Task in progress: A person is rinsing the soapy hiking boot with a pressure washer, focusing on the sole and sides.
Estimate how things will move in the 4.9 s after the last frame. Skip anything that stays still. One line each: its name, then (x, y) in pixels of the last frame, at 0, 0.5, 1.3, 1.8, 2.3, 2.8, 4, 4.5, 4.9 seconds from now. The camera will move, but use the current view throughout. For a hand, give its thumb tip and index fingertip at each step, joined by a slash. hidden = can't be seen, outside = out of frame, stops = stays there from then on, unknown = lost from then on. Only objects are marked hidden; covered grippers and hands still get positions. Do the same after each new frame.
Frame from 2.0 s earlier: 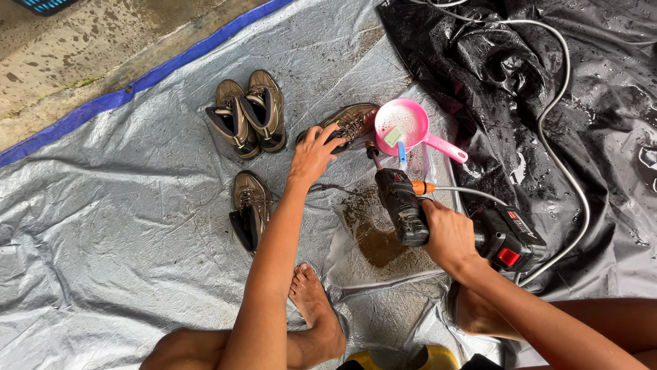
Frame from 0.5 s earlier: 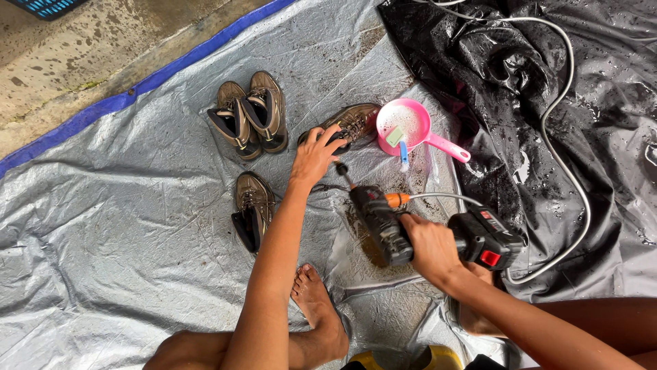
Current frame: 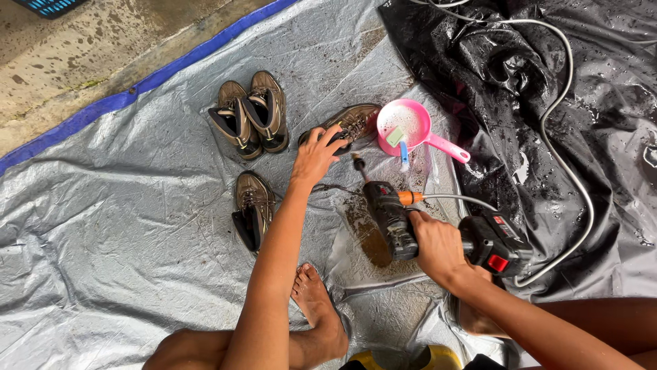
black cordless pressure washer: (391, 219) (390, 218) (376, 231) (400, 210) (384, 221) (392, 216) (382, 223) (397, 216) (376, 231)
right hand: (425, 237)/(413, 226) (422, 234)/(412, 224) (409, 241)/(399, 236) (434, 229)/(422, 216) (419, 236)/(408, 227) (428, 235)/(416, 223) (417, 239)/(405, 228) (432, 236)/(421, 222) (412, 248)/(400, 235)

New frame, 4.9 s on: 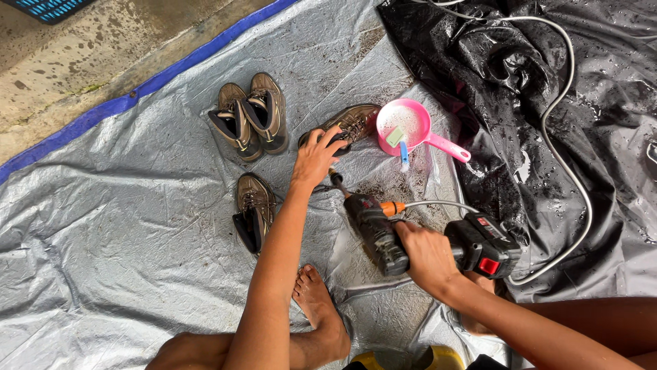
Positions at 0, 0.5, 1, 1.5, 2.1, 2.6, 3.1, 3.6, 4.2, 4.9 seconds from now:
black cordless pressure washer: (377, 233) (396, 217) (394, 216) (388, 226) (391, 222) (393, 217) (381, 234) (379, 236) (391, 222) (394, 218)
brown hiking boot: (345, 125) (346, 126) (337, 135) (324, 122) (329, 128) stops
left hand: (336, 159)/(344, 146) (331, 152)/(340, 141) (314, 138)/(316, 119) (320, 154)/(307, 123) (310, 170)/(324, 141) (312, 160)/(324, 143) (315, 169)/(323, 141) (314, 175)/(323, 141) (311, 181)/(321, 143) (306, 181)/(320, 144)
right hand: (413, 249)/(400, 237) (431, 240)/(419, 222) (429, 240)/(419, 224) (421, 242)/(413, 232) (423, 244)/(416, 232) (429, 239)/(419, 227) (417, 248)/(406, 241) (414, 250)/(404, 242) (426, 239)/(416, 231) (429, 238)/(419, 227)

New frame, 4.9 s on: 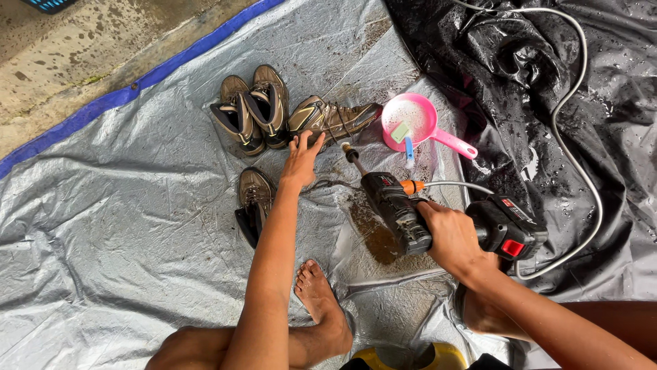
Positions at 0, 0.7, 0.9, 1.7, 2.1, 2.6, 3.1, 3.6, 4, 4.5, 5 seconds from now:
black cordless pressure washer: (396, 212) (395, 208) (404, 204) (405, 207) (388, 224) (409, 205) (387, 224) (384, 232) (398, 215) (378, 236) (408, 203)
right hand: (432, 232)/(422, 222) (428, 223)/(420, 216) (437, 221)/(428, 211) (442, 225)/(429, 214) (426, 245)/(414, 232) (446, 231)/(433, 217) (421, 241)/(413, 232) (416, 246)/(408, 236) (430, 234)/(422, 225) (407, 251)/(404, 241) (442, 228)/(435, 216)

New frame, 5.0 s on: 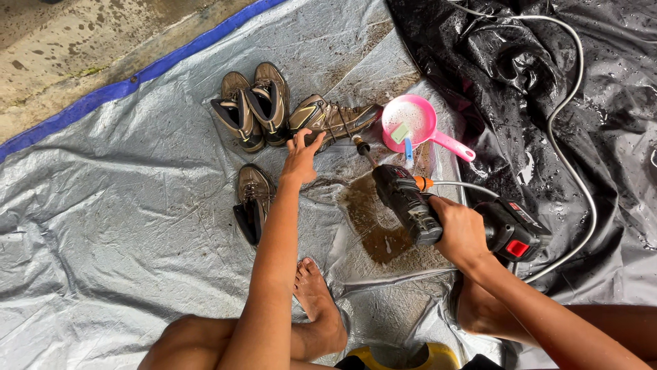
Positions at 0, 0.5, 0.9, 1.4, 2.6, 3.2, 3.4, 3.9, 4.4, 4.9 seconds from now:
black cordless pressure washer: (408, 203) (380, 230) (410, 204) (381, 235) (415, 203) (386, 231) (408, 211) (389, 229) (412, 204) (390, 226)
right hand: (440, 229)/(433, 216) (412, 247)/(405, 237) (442, 233)/(433, 214) (413, 254)/(405, 241) (447, 227)/(437, 211) (418, 244)/(410, 236) (442, 229)/(430, 218) (423, 241)/(411, 233) (448, 225)/(436, 213) (424, 238)/(414, 232)

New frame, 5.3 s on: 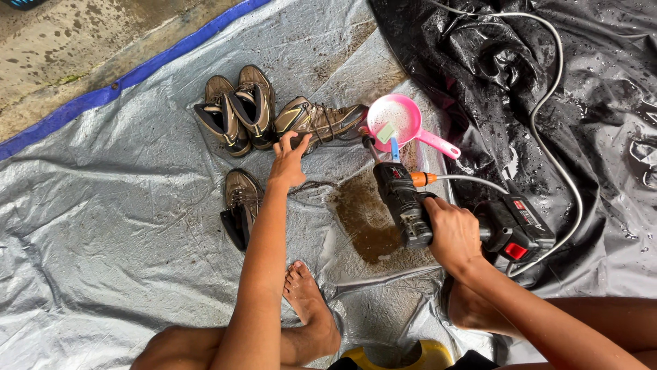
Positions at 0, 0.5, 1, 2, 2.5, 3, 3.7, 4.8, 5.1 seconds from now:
black cordless pressure washer: (403, 205) (396, 211) (373, 239) (375, 234) (373, 238) (377, 229) (378, 227) (394, 216) (385, 223)
right hand: (439, 226)/(427, 214) (436, 232)/(419, 221) (402, 250)/(398, 244) (405, 245)/(401, 240) (401, 247)/(398, 243) (405, 244)/(402, 239) (405, 242)/(402, 235) (425, 238)/(417, 226) (418, 245)/(407, 231)

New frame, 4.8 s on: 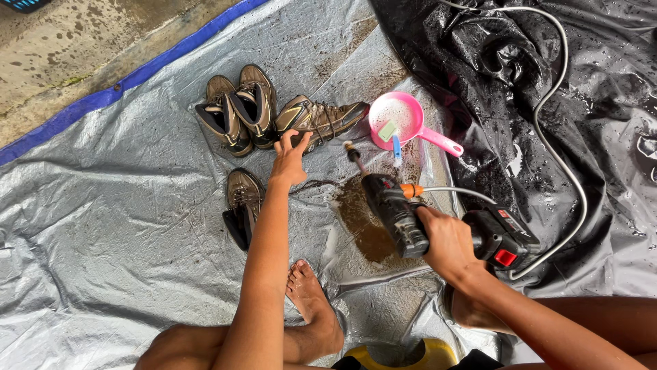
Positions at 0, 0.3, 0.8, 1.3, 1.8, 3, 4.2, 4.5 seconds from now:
black cordless pressure washer: (395, 215) (386, 222) (396, 213) (390, 217) (392, 211) (396, 205) (382, 216) (387, 215)
brown hiking boot: (317, 119) (318, 120) (318, 119) (316, 120) (316, 123) (312, 128) (347, 146) (350, 145)
left hand: (297, 173)/(309, 135) (298, 174)/(309, 136) (299, 173)/(309, 135) (299, 173)/(309, 136) (312, 157)/(311, 140) (347, 129)/(350, 116) (377, 172)/(383, 149) (381, 179)/(394, 164)
right hand: (427, 236)/(419, 224) (419, 243)/(409, 230) (432, 240)/(419, 221) (422, 242)/(413, 225) (425, 237)/(413, 212) (427, 233)/(418, 212) (410, 243)/(406, 219) (418, 240)/(406, 218)

